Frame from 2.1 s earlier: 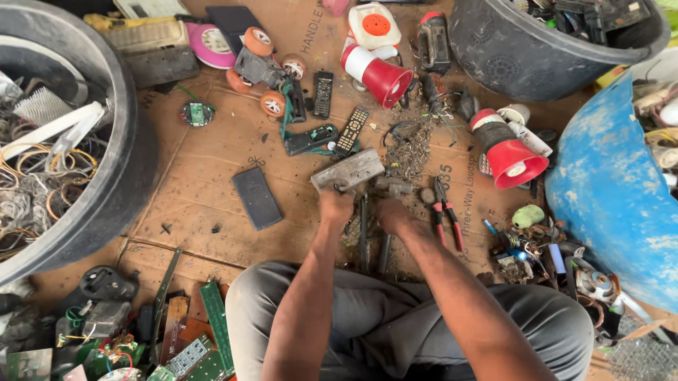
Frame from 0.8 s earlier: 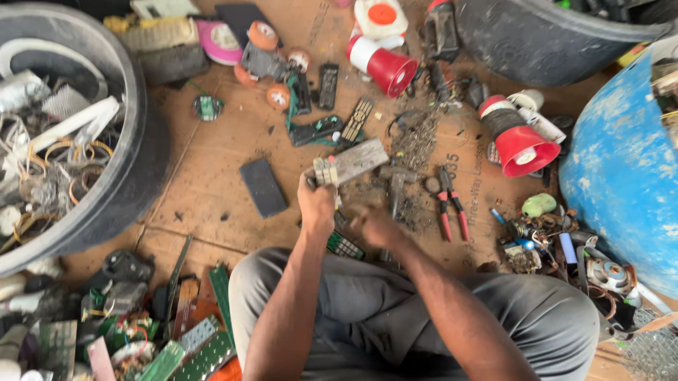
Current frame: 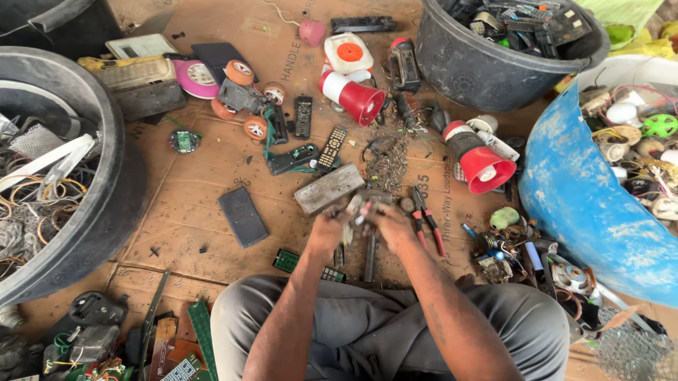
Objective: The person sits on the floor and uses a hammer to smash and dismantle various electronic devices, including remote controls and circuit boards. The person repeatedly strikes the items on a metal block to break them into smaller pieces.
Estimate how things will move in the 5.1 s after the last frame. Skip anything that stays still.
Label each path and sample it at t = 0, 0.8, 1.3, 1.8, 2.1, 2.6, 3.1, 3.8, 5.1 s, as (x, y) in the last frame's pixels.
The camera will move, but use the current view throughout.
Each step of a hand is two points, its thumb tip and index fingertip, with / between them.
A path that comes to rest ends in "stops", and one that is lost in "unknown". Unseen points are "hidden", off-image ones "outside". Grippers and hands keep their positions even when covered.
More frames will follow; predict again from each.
green remote circuit board with orange back: (307, 267) (307, 267) (321, 217) (340, 214) (350, 212) (366, 209) (341, 214) (337, 220) (348, 230)
black remote back casing: (307, 268) (307, 268) (321, 220) (377, 228) (401, 182) (366, 208) (338, 216) (335, 222) (345, 242)
grey rubber keypad: (354, 212) (461, 115) (550, 35) stops
left hand: (346, 212)/(347, 207) (293, 184)/(288, 178) (287, 188)/(284, 184) (369, 215)/(369, 199) (353, 224)/(351, 195) (344, 202)/(341, 196) (313, 186)/(341, 186) (305, 193)/(331, 196) (327, 190)/(330, 203)
right hand: (363, 213)/(362, 209) (424, 137)/(431, 130) (339, 244)/(343, 233) (393, 212)/(375, 226) (398, 213)/(394, 217) (376, 252)/(383, 243) (342, 253)/(351, 237) (343, 257)/(355, 241) (369, 247)/(375, 248)

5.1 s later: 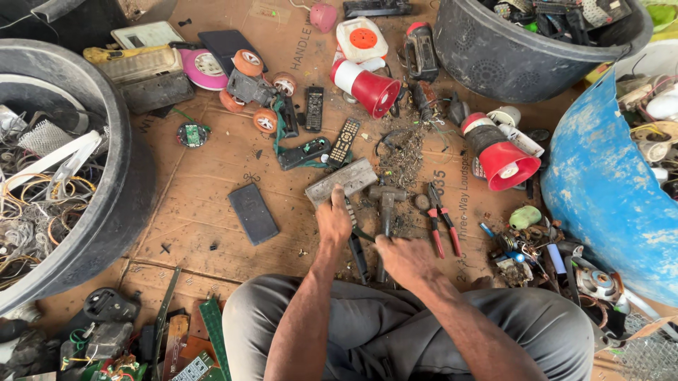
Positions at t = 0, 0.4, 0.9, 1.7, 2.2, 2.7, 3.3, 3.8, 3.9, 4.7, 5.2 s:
red-handled pliers: (440, 216) (440, 216) (440, 216) (440, 216) (440, 216) (440, 216) (440, 216) (439, 214) (434, 210) (360, 253) (366, 245)
green remote circuit board with orange back: (358, 230) (401, 203) (383, 203) hidden hidden hidden hidden hidden hidden hidden hidden
black remote back casing: (355, 241) (340, 227) (344, 226) (423, 187) hidden hidden hidden hidden hidden hidden hidden
dark cone-shaped socket with wire: (458, 110) (458, 110) (458, 110) (458, 110) (458, 110) (438, 112) (343, 188) (339, 200) (340, 201) (345, 210) (351, 206)
left hand: (336, 184)/(339, 197) (310, 178)/(330, 192) (308, 185)/(323, 194) (290, 189)/(293, 183) (323, 187)/(321, 183) (327, 182)/(327, 182) (347, 205)/(346, 207) (332, 207)/(332, 207) (332, 206)/(329, 208) (336, 208)/(337, 210) (344, 215)/(340, 212)
right hand: (379, 246)/(386, 246) (411, 229)/(406, 227) (391, 220)/(389, 210) (453, 209)/(449, 212) (399, 201)/(395, 197) (412, 112)/(411, 111) (373, 258)/(367, 251) (437, 228)/(439, 224) (436, 223)/(435, 218) (380, 280)/(379, 270) (382, 272)/(381, 263)

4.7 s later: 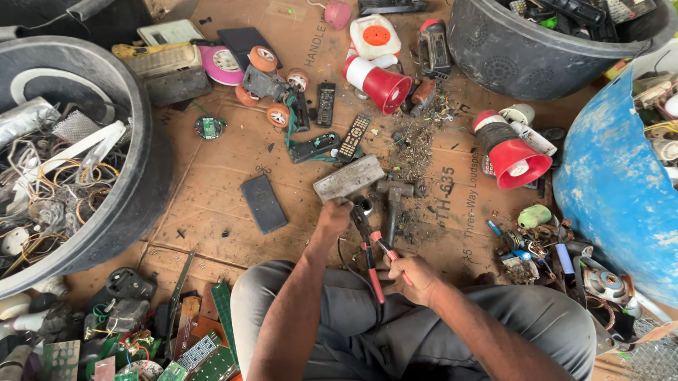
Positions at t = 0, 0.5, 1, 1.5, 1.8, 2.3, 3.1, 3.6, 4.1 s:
red-handled pliers: (371, 246) (378, 238) (370, 232) (381, 227) (372, 237) (377, 231) (436, 214) (423, 215) (423, 215)
dark cone-shaped socket with wire: (359, 205) (365, 201) (353, 204) (371, 203) (367, 204) (374, 195) (375, 251) (408, 226) hidden
left hand: (350, 203)/(351, 205) (358, 210)/(354, 207) (347, 210)/(344, 206) (361, 214)/(361, 214) (359, 215)/(357, 216) (356, 213)/(357, 216) (378, 246)/(370, 229) (381, 213)/(377, 211) (333, 190)/(344, 194)
right hand: (391, 273)/(391, 263) (393, 266)/(393, 257) (387, 260)/(380, 250) (394, 263)/(390, 252) (386, 259)/(382, 254) (376, 254)/(380, 263) (423, 224)/(429, 226) (401, 232)/(406, 214) (374, 245)/(374, 242)

